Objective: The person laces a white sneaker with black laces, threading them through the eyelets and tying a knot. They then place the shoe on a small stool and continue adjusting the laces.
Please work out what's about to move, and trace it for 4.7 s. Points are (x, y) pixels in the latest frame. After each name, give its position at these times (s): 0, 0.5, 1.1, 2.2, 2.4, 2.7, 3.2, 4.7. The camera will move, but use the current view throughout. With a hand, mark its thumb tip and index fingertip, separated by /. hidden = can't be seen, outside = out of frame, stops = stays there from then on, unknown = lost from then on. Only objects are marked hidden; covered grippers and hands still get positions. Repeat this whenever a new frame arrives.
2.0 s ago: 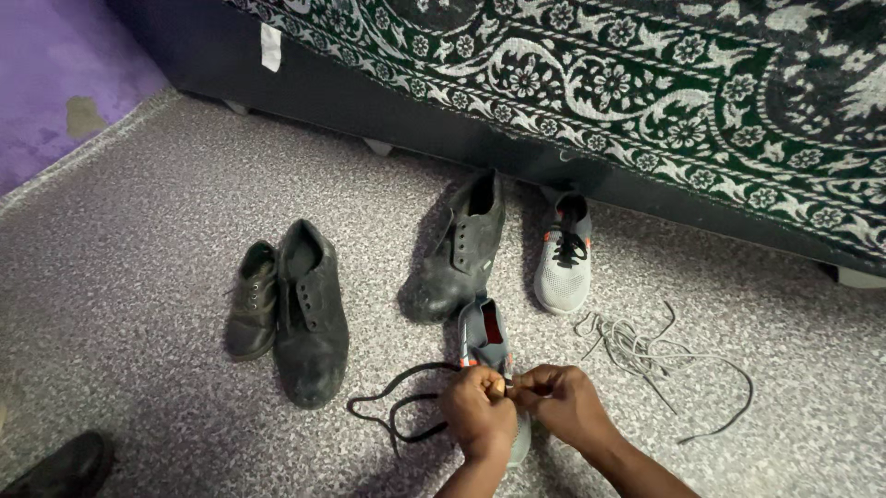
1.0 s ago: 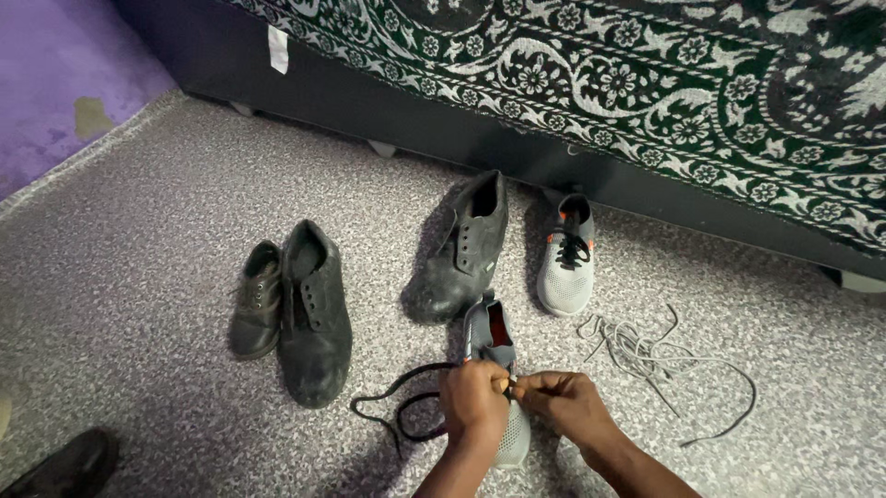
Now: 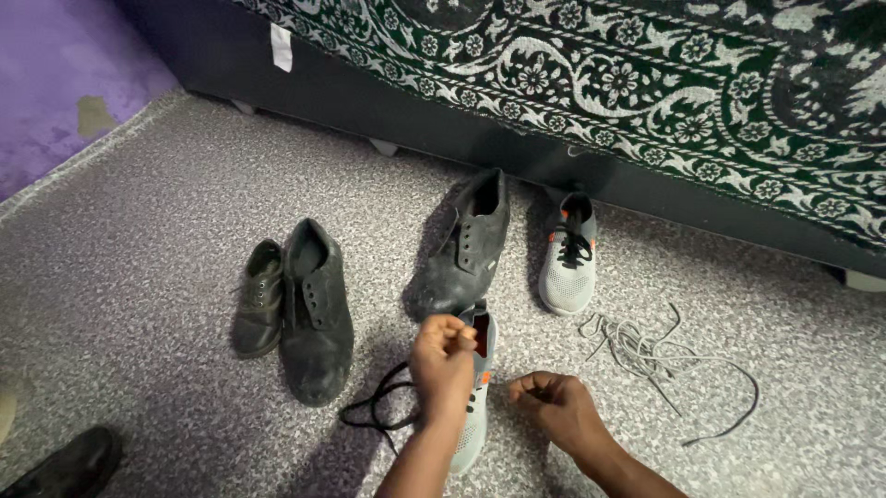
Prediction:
white and grey mesh sneaker: (469, 391) (487, 400) (496, 400) (513, 406) stops
black shoelace: (390, 401) (485, 406) (499, 405) (509, 408) (510, 408) (512, 407) stops
left hand: (473, 331)/(466, 322) (461, 363)/(455, 363) (496, 369)/(492, 362) (499, 357)/(494, 360) (500, 357)/(496, 360) (500, 356)/(497, 361) (501, 361)/(498, 371) (502, 362)/(498, 371)
right hand: (516, 397)/(510, 396) (514, 394)/(507, 396) (519, 391)/(517, 392) (531, 383)/(528, 381) (529, 379)/(527, 382) (530, 381)/(528, 380) (606, 337)/(600, 330) (529, 377)/(546, 390)

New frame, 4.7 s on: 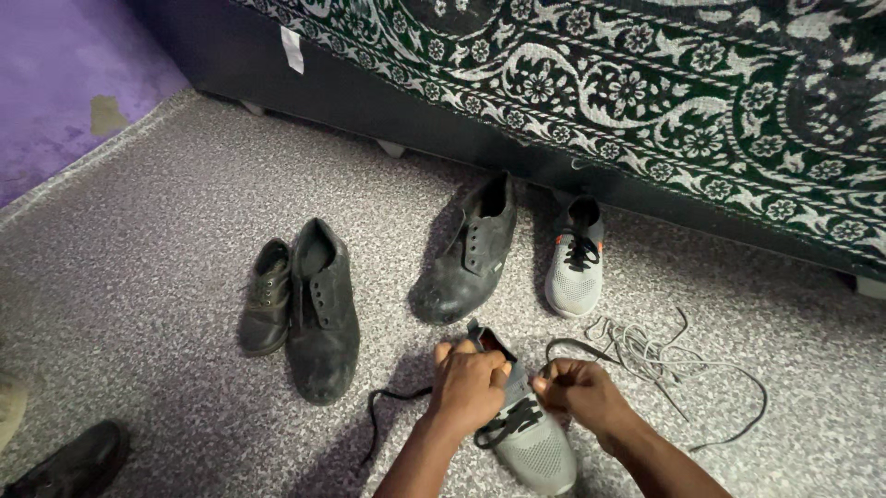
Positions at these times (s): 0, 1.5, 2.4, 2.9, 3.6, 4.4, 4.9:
white and grey mesh sneaker: (521, 414) (511, 409) (510, 403) stops
black shoelace: (521, 416) (516, 413) (512, 407) (519, 403) (515, 398) (782, 440) (782, 440)
left hand: (508, 366)/(503, 375) (497, 416)/(477, 413) (500, 404)/(479, 408) (497, 405)/(479, 408) (476, 336)/(468, 321) (741, 254)/(694, 139) unknown
right hand: (534, 382)/(551, 395) (529, 387)/(540, 397) (528, 386)/(532, 391) (538, 380)/(547, 389) (548, 365)/(561, 379) (803, 250)/(882, 114) unknown

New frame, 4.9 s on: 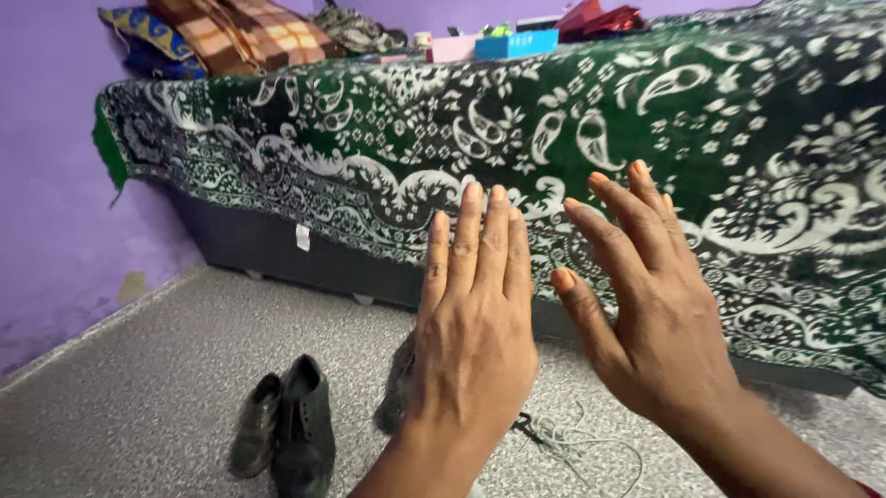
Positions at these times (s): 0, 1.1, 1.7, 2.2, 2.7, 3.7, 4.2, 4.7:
round grey plastic stool: hidden hidden outside outside outside (716, 286) (637, 267) (521, 264)
left hand: (517, 287)/(508, 208) outside outside outside outside/(868, 457) (633, 270)/(589, 252) (557, 257)/(531, 246) (444, 269)/(422, 261)
right hand: (559, 276)/(573, 207) outside outside unknown

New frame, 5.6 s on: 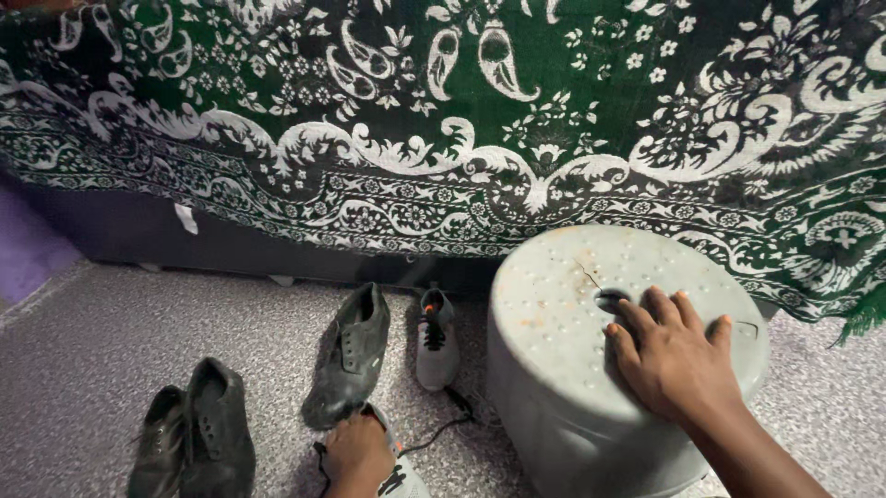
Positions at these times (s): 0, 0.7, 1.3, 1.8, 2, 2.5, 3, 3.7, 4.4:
white and grey mesh sneaker: (388, 470) (379, 392) (625, 311) (646, 321) stops
black shoelace: (401, 463) (498, 397) (644, 297) (296, 415) stops
round grey plastic stool: (616, 353) (616, 353) (616, 353) (616, 353) (603, 359) (619, 366) (575, 327) (272, 451) (327, 445)
left hand: (393, 444)/(368, 426) (356, 365)/(340, 342) (591, 246)/(580, 227) (528, 273)/(495, 248) (527, 303)/(476, 271) (514, 304)/(505, 292) (447, 252)/(466, 256) (139, 410)/(185, 410) (216, 425)/(254, 409)
right hand: (614, 330)/(626, 301) (612, 332)/(654, 292) (635, 349)/(673, 290) (682, 324)/(698, 286) (665, 307)/(699, 282) (730, 312)/(707, 314) (712, 250)/(675, 253) (429, 342)/(412, 358) (463, 357)/(460, 355)

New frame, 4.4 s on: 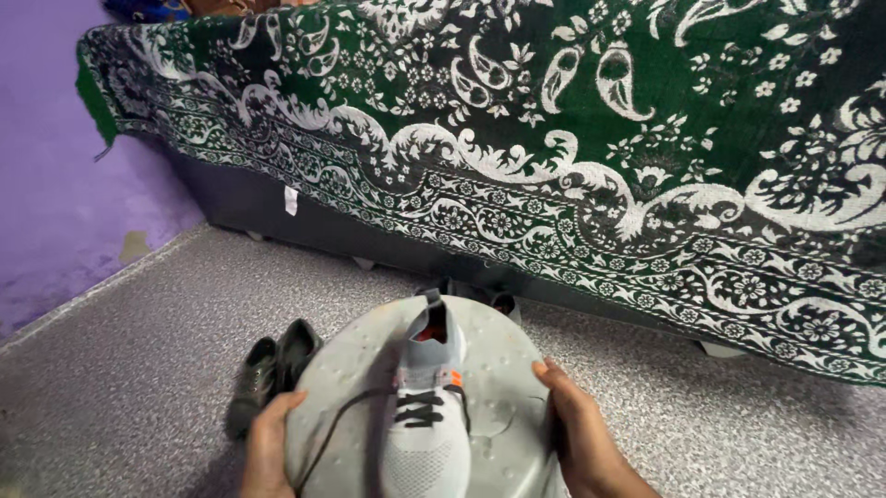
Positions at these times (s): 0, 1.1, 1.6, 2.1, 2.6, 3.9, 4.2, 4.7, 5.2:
white and grey mesh sneaker: (426, 412) (428, 384) (446, 396) (451, 398) (460, 414) (470, 408) (470, 408) (513, 384) (507, 378)
black shoelace: (419, 408) (419, 408) (419, 408) (419, 408) (419, 408) (419, 408) (419, 408) (419, 408) (497, 379)
round grey plastic stool: (422, 422) (421, 378) (421, 378) (421, 378) (421, 378) (447, 400) (493, 397) (486, 413) (486, 413)
white and grey sneaker with tied black laces: (505, 307) (505, 307) (505, 307) (512, 305) (515, 308) (637, 379) stops
bunch of grey shoelaces: hidden (669, 425) (714, 423) stops
left hand: (304, 387)/(334, 380) (456, 383)/(402, 335) (472, 402)/(418, 351) (472, 402)/(416, 353) (477, 421)/(421, 366) (389, 407)/(334, 372) (443, 408)/(391, 367) (490, 366)/(477, 337) (471, 357)/(465, 358)
right hand: (544, 366)/(533, 364) (647, 430)/(654, 417) (526, 355)/(515, 317) (533, 375)/(516, 342) (546, 385)/(527, 350) (563, 367)/(558, 341) (598, 348)/(588, 331) (535, 355)/(531, 324) (530, 360)/(526, 344)

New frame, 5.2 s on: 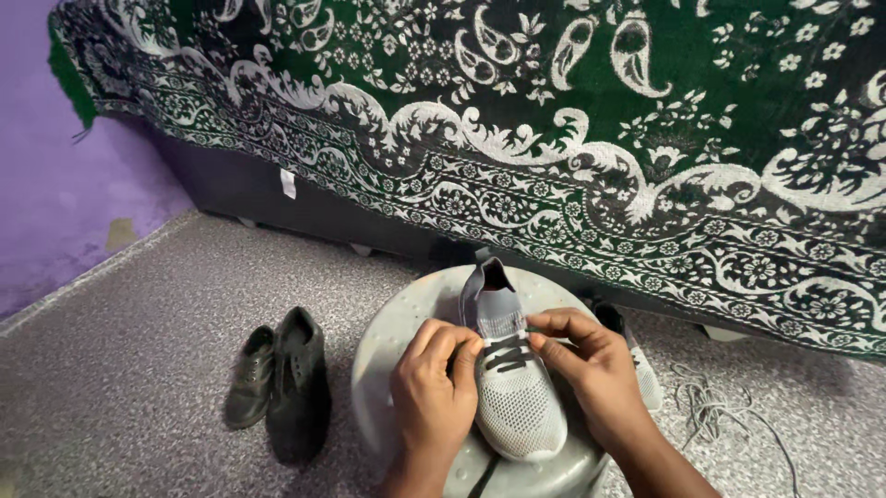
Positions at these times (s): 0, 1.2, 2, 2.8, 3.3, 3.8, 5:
white and grey mesh sneaker: (511, 360) (504, 354) (501, 366) (500, 366) (495, 365) stops
left hand: (477, 337)/(472, 338) (499, 281)/(498, 307) (483, 344)/(498, 314) (492, 355)/(490, 311) (472, 324)/(466, 301) (469, 316)/(466, 310) (432, 308)/(455, 308)
right hand: (534, 343)/(530, 327) (506, 364)/(520, 331) (512, 329)/(525, 341) (505, 331)/(521, 335) (507, 326)/(521, 339) (534, 300)/(544, 337) (774, 247)/(761, 204)

